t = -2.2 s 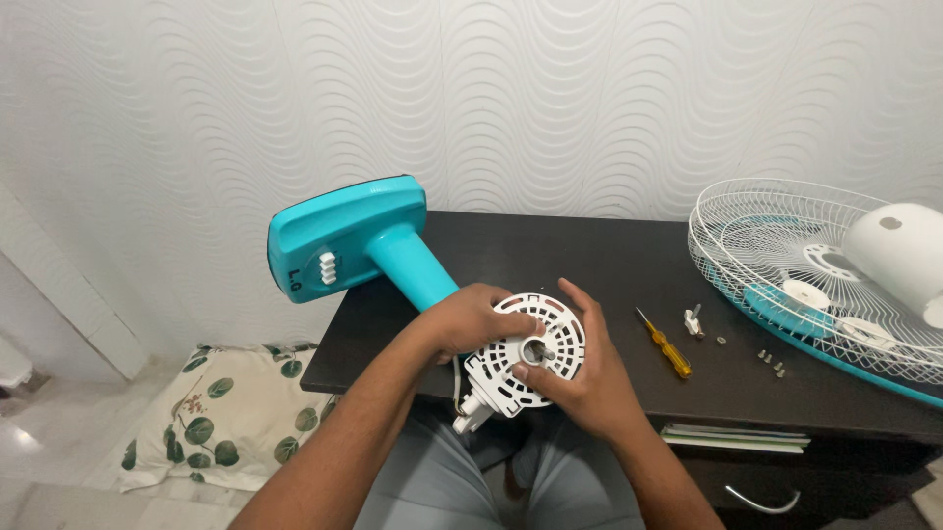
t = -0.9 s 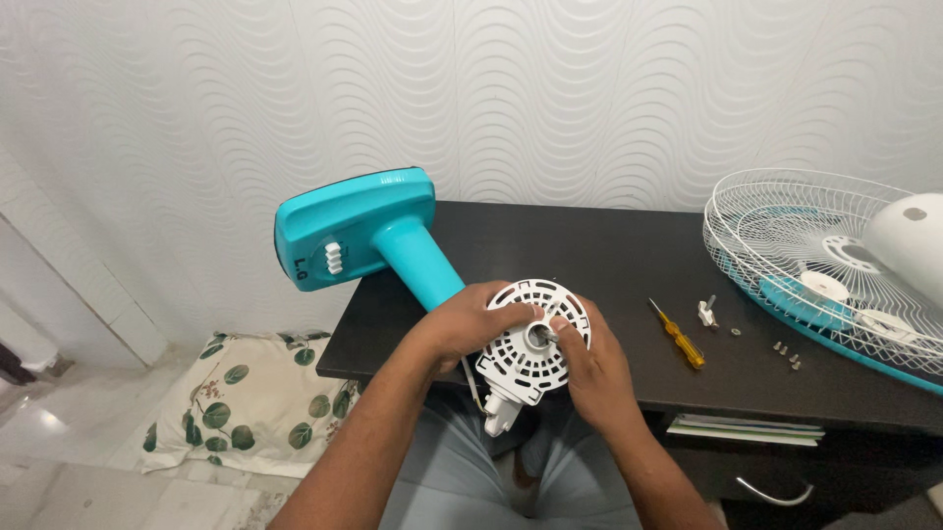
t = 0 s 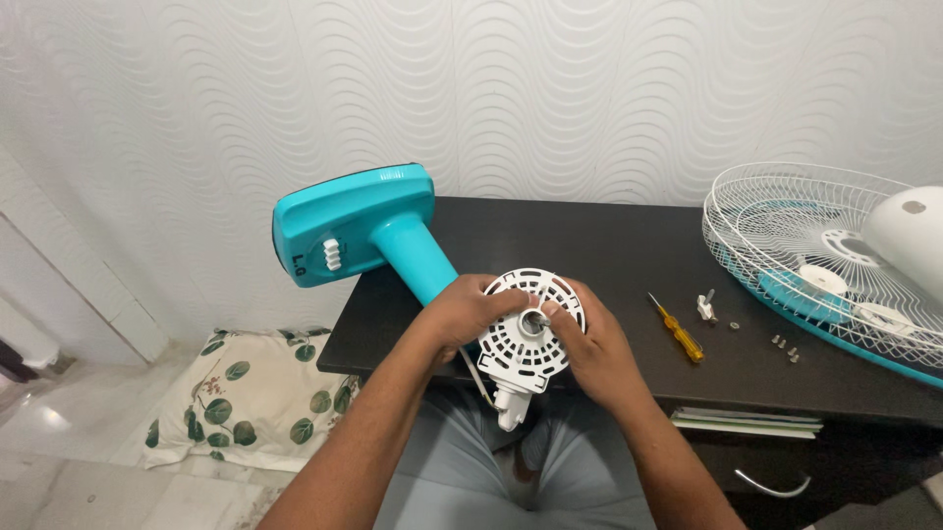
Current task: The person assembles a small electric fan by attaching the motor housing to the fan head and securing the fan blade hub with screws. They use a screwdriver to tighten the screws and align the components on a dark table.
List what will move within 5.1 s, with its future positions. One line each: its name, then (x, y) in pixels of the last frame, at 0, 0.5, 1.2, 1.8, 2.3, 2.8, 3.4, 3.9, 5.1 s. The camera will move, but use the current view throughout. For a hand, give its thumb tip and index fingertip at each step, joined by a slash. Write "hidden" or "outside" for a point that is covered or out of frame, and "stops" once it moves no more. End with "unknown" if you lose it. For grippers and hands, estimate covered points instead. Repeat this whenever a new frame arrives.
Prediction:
small metal screw: (794, 358) (794, 358) (794, 358) (794, 358) (797, 350) (795, 351) (726, 326) (555, 289) (532, 307)
right hand: (550, 307)/(544, 288) (595, 302)/(578, 286) (652, 334)/(638, 330) (812, 371)/(827, 360) (787, 357)/(802, 362) (790, 362)/(802, 371) (730, 339)/(739, 336) (561, 302)/(563, 286) (549, 313)/(553, 294)

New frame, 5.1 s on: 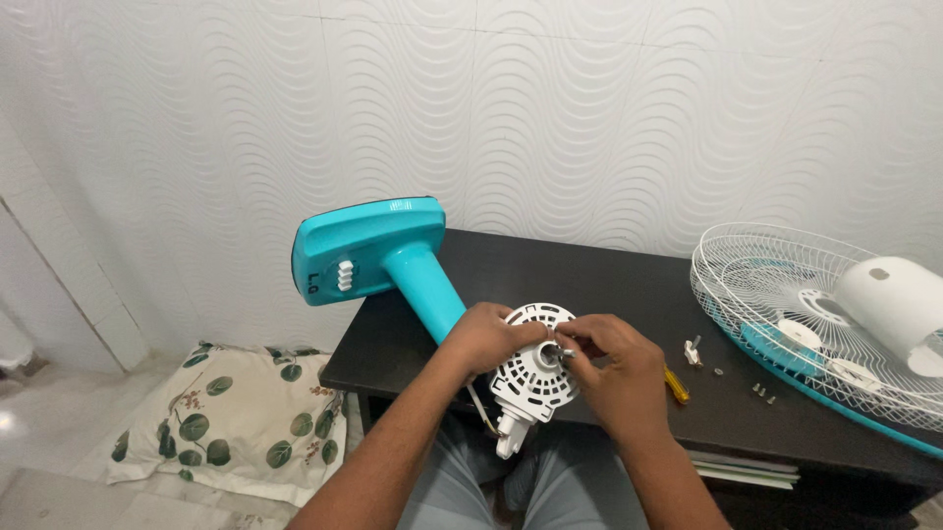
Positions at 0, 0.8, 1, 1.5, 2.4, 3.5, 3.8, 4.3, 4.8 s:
right hand: (561, 340)/(565, 323) (562, 342)/(560, 327) (563, 343)/(567, 330) (559, 342)/(567, 330) (573, 350)/(555, 329) (564, 340)/(556, 319) (562, 342)/(558, 323) (557, 343)/(554, 320) (602, 359)/(599, 342)

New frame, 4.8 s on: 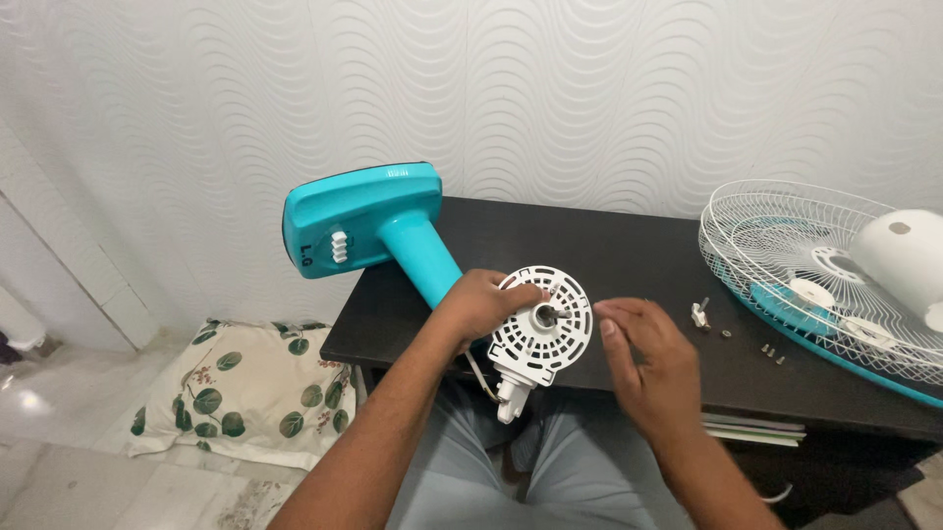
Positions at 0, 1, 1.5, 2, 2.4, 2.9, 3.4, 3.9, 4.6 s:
left hand: (543, 294)/(534, 305) (536, 293)/(532, 307) (539, 293)/(533, 309) (540, 292)/(536, 310) (538, 289)/(534, 313) (537, 285)/(534, 310) (533, 282)/(529, 305) (529, 284)/(527, 303) (521, 281)/(525, 302)
right hand: (602, 323)/(598, 306) (540, 354)/(582, 306) (547, 353)/(581, 310) (554, 346)/(581, 317) (551, 349)/(578, 333) (549, 349)/(595, 318) (533, 345)/(549, 285) (521, 348)/(545, 294) (512, 351)/(545, 295)

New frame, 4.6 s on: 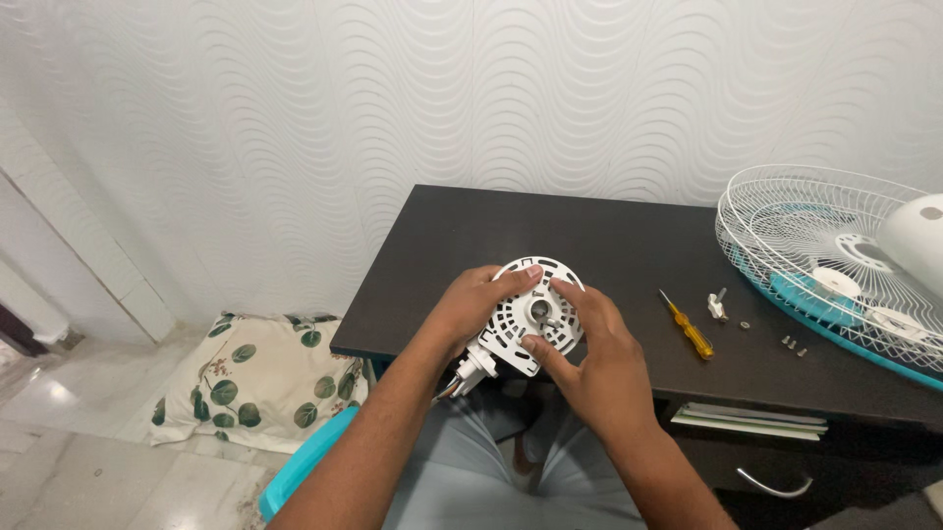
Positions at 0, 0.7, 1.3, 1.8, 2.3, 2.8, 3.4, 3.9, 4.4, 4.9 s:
teal fan base with neck: (306, 468) (306, 468) (306, 468) (306, 468) (306, 468) (306, 468) (306, 468) (306, 468) (306, 468) (346, 485)
left hand: (532, 270)/(537, 292) (532, 271)/(535, 294) (530, 260)/(535, 293) (532, 261)/(537, 291) (530, 259)/(536, 287) (532, 259)/(537, 287) (534, 265)/(534, 290) (537, 266)/(534, 294) (390, 315)/(363, 308) (312, 518)/(331, 527)
right hand: (524, 341)/(557, 284) (560, 311)/(535, 286) (553, 303)/(535, 288) (576, 316)/(583, 299) (771, 351)/(782, 347) (743, 337)/(754, 337) (566, 296)/(546, 296) (555, 288)/(532, 279) stops

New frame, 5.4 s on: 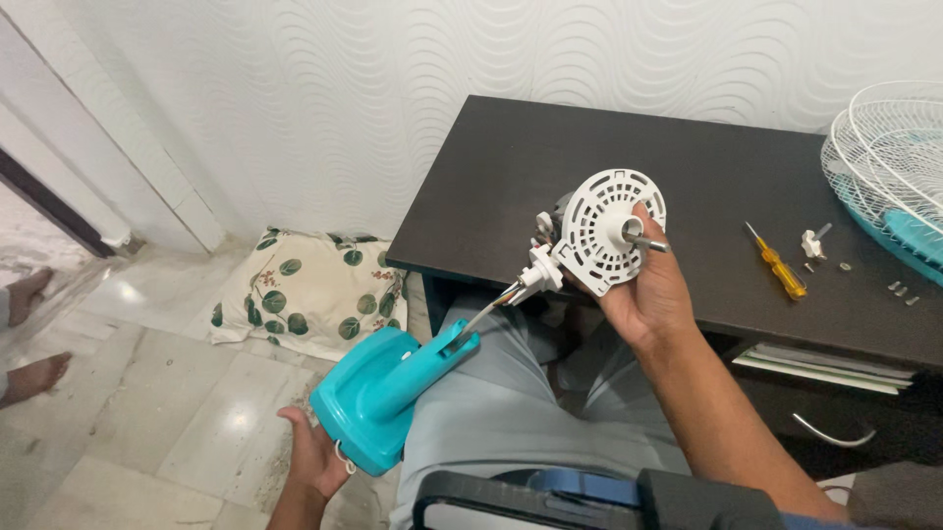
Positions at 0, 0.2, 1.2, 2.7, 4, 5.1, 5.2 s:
fan motor with round white slotted cover: (611, 230) (606, 232) (685, 222) (658, 230) stops
teal fan base with neck: (383, 395) (384, 391) (473, 104) (483, 118) stops
left hand: (306, 399)/(359, 387) (338, 396)/(344, 391) (448, 145)/(401, 99) (619, 237)/(626, 213) (614, 260)/(617, 217) (623, 241)/(614, 223) (622, 244)/(612, 223)
right hand: (642, 206)/(605, 200) (639, 210)/(606, 203) (725, 213)/(710, 209) (703, 229)/(715, 240) (678, 251)/(673, 283) (693, 251)/(677, 276) (691, 251)/(676, 277)

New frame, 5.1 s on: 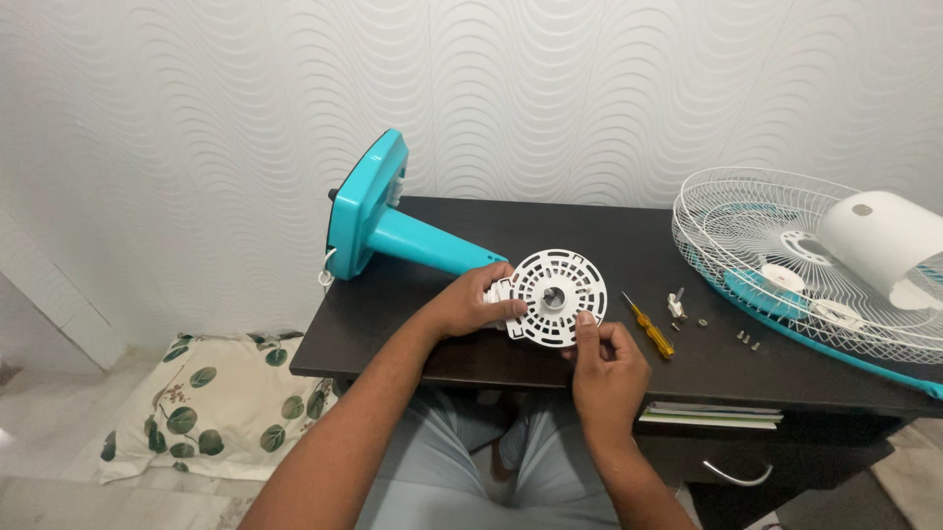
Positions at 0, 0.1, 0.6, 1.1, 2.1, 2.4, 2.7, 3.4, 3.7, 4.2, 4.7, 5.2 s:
small metal screw: (754, 346) (754, 346) (754, 346) (754, 346) (754, 346) (754, 346) (754, 346) (754, 346) (754, 346) (756, 342) (681, 328) (578, 310)
right hand: (583, 316)/(576, 339) (582, 317)/(575, 341) (578, 319)/(571, 344) (575, 320)/(572, 350) (574, 321)/(569, 348) (572, 321)/(565, 345) (573, 322)/(564, 344) (617, 319)/(622, 340) (774, 331)/(776, 332) (756, 344)/(771, 342) (750, 329)/(762, 336) (579, 314)/(585, 297)

